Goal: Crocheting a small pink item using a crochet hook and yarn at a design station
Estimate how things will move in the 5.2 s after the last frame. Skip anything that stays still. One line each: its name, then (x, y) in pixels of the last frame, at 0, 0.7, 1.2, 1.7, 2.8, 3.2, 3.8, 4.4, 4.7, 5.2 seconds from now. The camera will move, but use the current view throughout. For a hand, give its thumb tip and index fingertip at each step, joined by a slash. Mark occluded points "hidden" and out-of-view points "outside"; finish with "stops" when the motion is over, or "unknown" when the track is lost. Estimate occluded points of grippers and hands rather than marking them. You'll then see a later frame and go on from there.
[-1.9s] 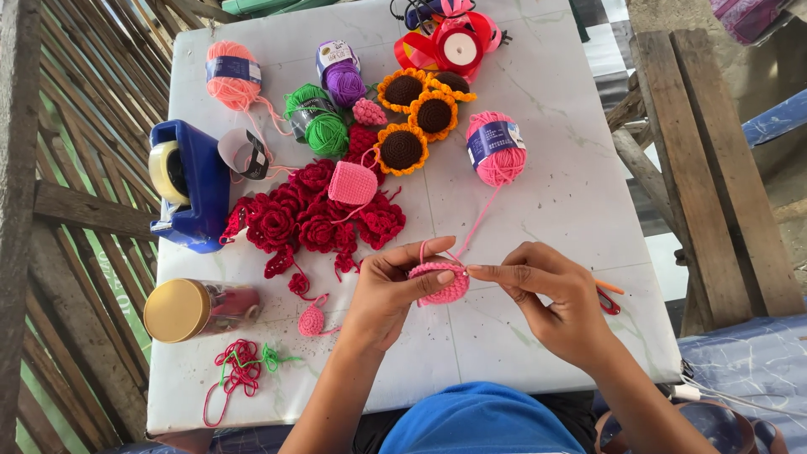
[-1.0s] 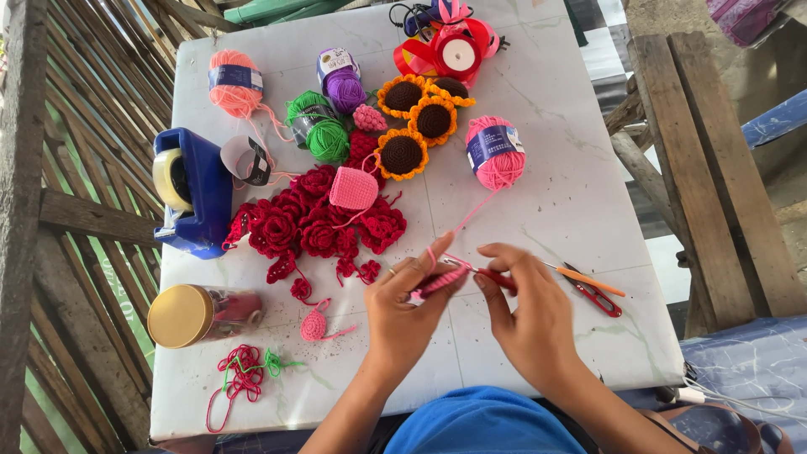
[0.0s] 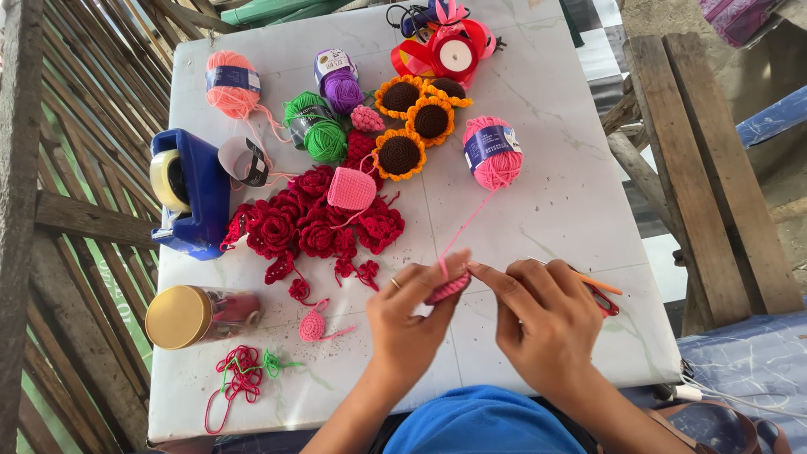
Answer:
small pink crocheted cup-shaped piece: (448, 289) (467, 285) (447, 299) (447, 302) (469, 311) (471, 311) (469, 306) (443, 300) (441, 300) (450, 302)
red-handled metal crochet hook: (493, 282) (487, 283) (502, 289) (505, 291) (514, 289) (518, 290) (522, 302) (509, 304) (506, 303) (512, 306)
left hand: (463, 281)/(461, 252) (466, 278)/(481, 285) (448, 290)/(454, 250) (446, 292)/(455, 259) (470, 302)/(482, 266) (472, 301)/(487, 266) (475, 300)/(483, 268) (475, 306)/(468, 262) (472, 305)/(469, 265) (479, 308)/(476, 266)
right hand: (515, 274)/(476, 265) (482, 282)/(458, 252) (499, 285)/(482, 258) (503, 288)/(483, 278) (503, 291)/(496, 276) (509, 292)/(498, 279) (521, 294)/(497, 281) (508, 307)/(484, 292) (509, 303)/(489, 291) (518, 305)/(497, 279)

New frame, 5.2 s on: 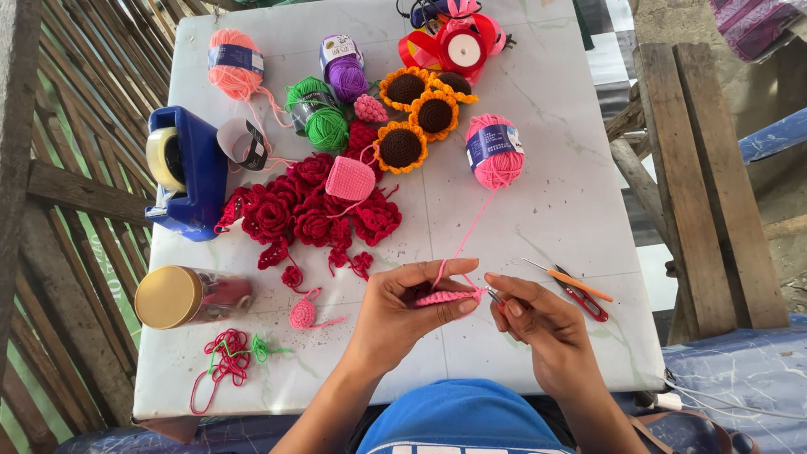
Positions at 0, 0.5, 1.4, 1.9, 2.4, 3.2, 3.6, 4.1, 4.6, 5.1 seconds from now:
small pink crocheted cup-shaped piece: (444, 299) (440, 299) (432, 290) (434, 290) (438, 292) (447, 292) (451, 290) (444, 283) (433, 287) (449, 288)
red-handled metal crochet hook: (506, 306) (495, 303) (491, 299) (493, 300) (499, 302) (499, 290) (488, 281) (497, 286) (495, 281) (504, 286)
left hand: (473, 307)/(473, 264) (461, 300)/(461, 252) (464, 293)/(462, 260) (465, 292)/(463, 261) (467, 299)/(464, 254) (460, 282)/(449, 228) (471, 284)/(458, 245) (457, 274)/(448, 238) (454, 288)/(445, 241) (465, 290)/(460, 256)
right hand: (511, 305)/(492, 278) (503, 304)/(480, 276) (495, 303)/(473, 284) (496, 305)/(472, 277) (505, 298)/(489, 268) (529, 279)/(480, 276) (490, 282)/(478, 274) (494, 283)/(473, 268) (483, 278)/(478, 273) (500, 283)/(480, 275)

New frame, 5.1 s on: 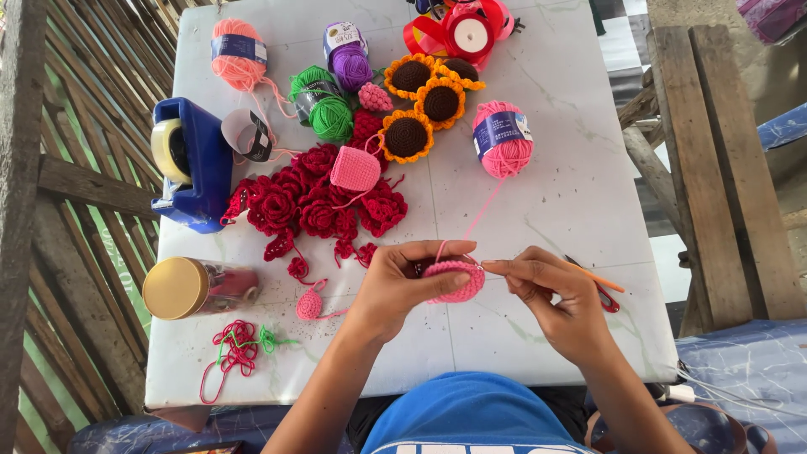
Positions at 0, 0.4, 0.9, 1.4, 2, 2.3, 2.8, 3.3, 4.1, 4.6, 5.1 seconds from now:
small pink crocheted cup-shaped piece: (454, 281) (453, 278) (448, 262) (454, 281) (458, 283) (464, 282) (454, 263) (452, 294) (457, 304) (452, 291) (457, 287)
left hand: (471, 282)/(465, 248) (475, 272)/(479, 254) (464, 255)/(454, 225) (452, 269)/(462, 238) (469, 282)/(468, 245) (480, 276)/(482, 257) (464, 258)/(467, 241) (450, 286)/(464, 254) (456, 297)/(476, 254) (464, 291)/(467, 252) (472, 279)/(479, 262)
right hand: (506, 275)/(486, 267) (526, 268)/(487, 256) (509, 266)/(506, 242) (507, 276)/(503, 258) (522, 272)/(490, 270) (525, 272)/(489, 267) (498, 272)/(478, 263) (508, 282)/(490, 274) (503, 284)/(486, 275) (514, 286)/(485, 278) (507, 272)/(482, 262)

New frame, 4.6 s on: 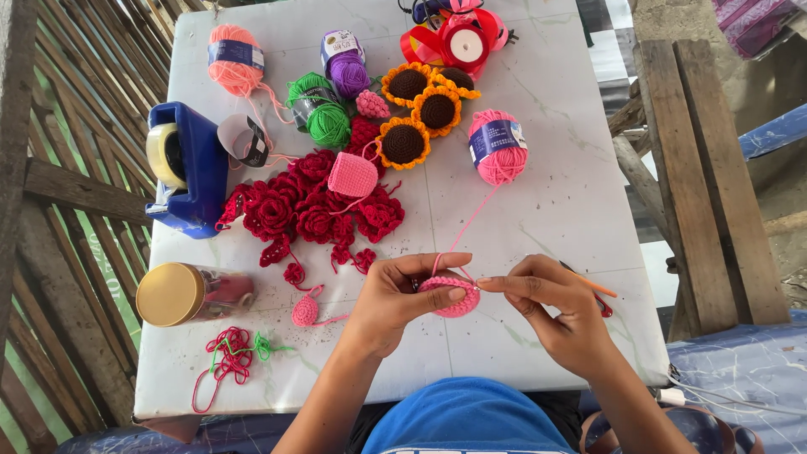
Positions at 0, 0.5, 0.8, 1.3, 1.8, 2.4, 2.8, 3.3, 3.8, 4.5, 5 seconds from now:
small pink crocheted cup-shaped piece: (450, 295) (456, 291) (455, 290) (461, 286) (456, 301) (448, 288) (453, 284) (470, 286) (462, 303) (463, 300) (456, 292)
red-handled metal crochet hook: (502, 291) (496, 287) (494, 285) (500, 302) (506, 304) (504, 307) (503, 309) (502, 311) (517, 292) (512, 297) (504, 290)
left hand: (463, 295)/(465, 257) (471, 284)/(478, 267) (471, 282)/(467, 256) (476, 292)/(476, 253) (471, 303)/(472, 269) (468, 283)/(473, 265) (468, 278)/(462, 248) (468, 283)/(481, 256) (466, 301)/(473, 265) (469, 300)/(477, 265) (469, 294)/(468, 253)
right hand: (512, 290)/(484, 282) (505, 277)/(481, 266) (485, 280)/(491, 263) (496, 284)/(488, 258) (493, 302)/(468, 279) (524, 279)/(482, 270) (499, 285)/(477, 269) (495, 287)/(500, 285) (509, 290)/(496, 281) (510, 295)/(491, 281) (543, 283)/(492, 278)

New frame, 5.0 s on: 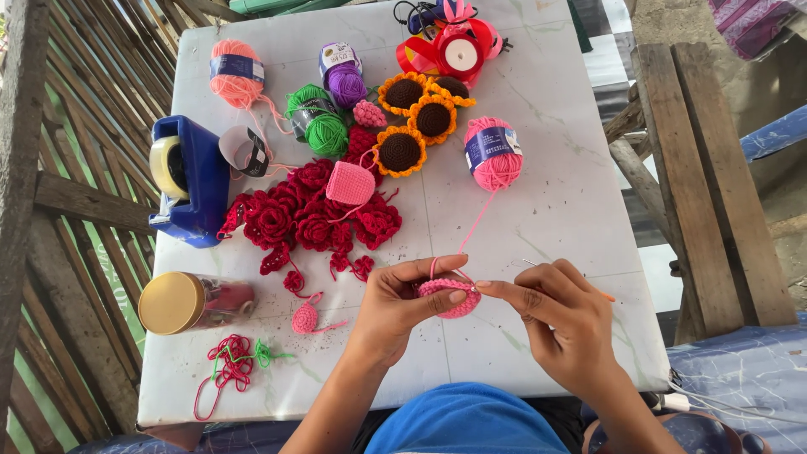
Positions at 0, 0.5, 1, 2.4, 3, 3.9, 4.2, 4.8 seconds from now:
small pink crocheted cup-shaped piece: (450, 296) (455, 296) hidden (451, 290) (472, 284) (448, 290) (454, 293) (455, 285)
left hand: (463, 299)/(462, 258) (476, 292)/(470, 266) (461, 289)/(484, 286) (467, 283)/(464, 258) (465, 282)/(483, 281) (464, 289)/(458, 252) (478, 291)/(467, 253) (477, 286)/(476, 262)
right hand: (536, 287)/(484, 282) (490, 288)/(496, 286) (487, 288)/(472, 270) (495, 276)/(473, 272) (485, 276)/(474, 264) (527, 279)/(480, 277) (491, 288)/(483, 284) (491, 277)/(488, 264)

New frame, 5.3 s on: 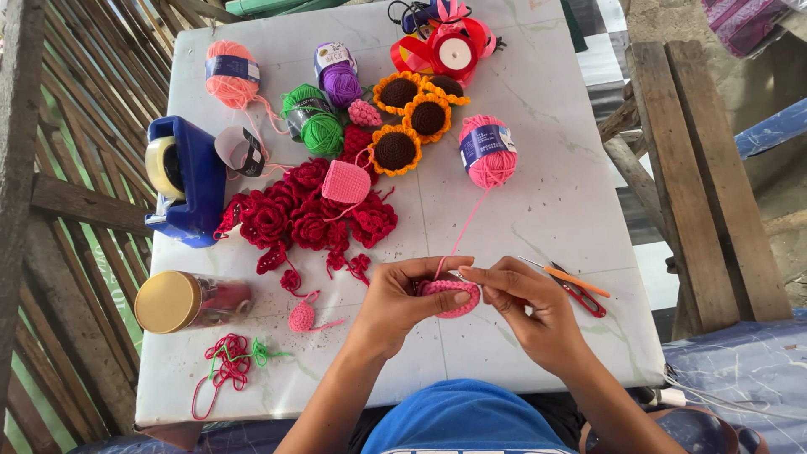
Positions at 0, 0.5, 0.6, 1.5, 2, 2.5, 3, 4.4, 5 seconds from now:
left hand: (468, 298)/(467, 260) (462, 282)/(467, 267) (464, 283)/(464, 261) (436, 283)/(440, 245) (443, 295)/(456, 255) (455, 298)/(454, 258) (460, 281)/(462, 263) (460, 300)/(461, 255) (462, 301)/(458, 251)
right hand: (488, 292)/(465, 271) (506, 272)/(466, 264) (495, 277)/(470, 272) (492, 286)/(485, 280) (493, 284)/(472, 270) (502, 291)/(472, 276) (509, 277)/(474, 270) (492, 293)/(476, 265) (497, 294)/(475, 277)

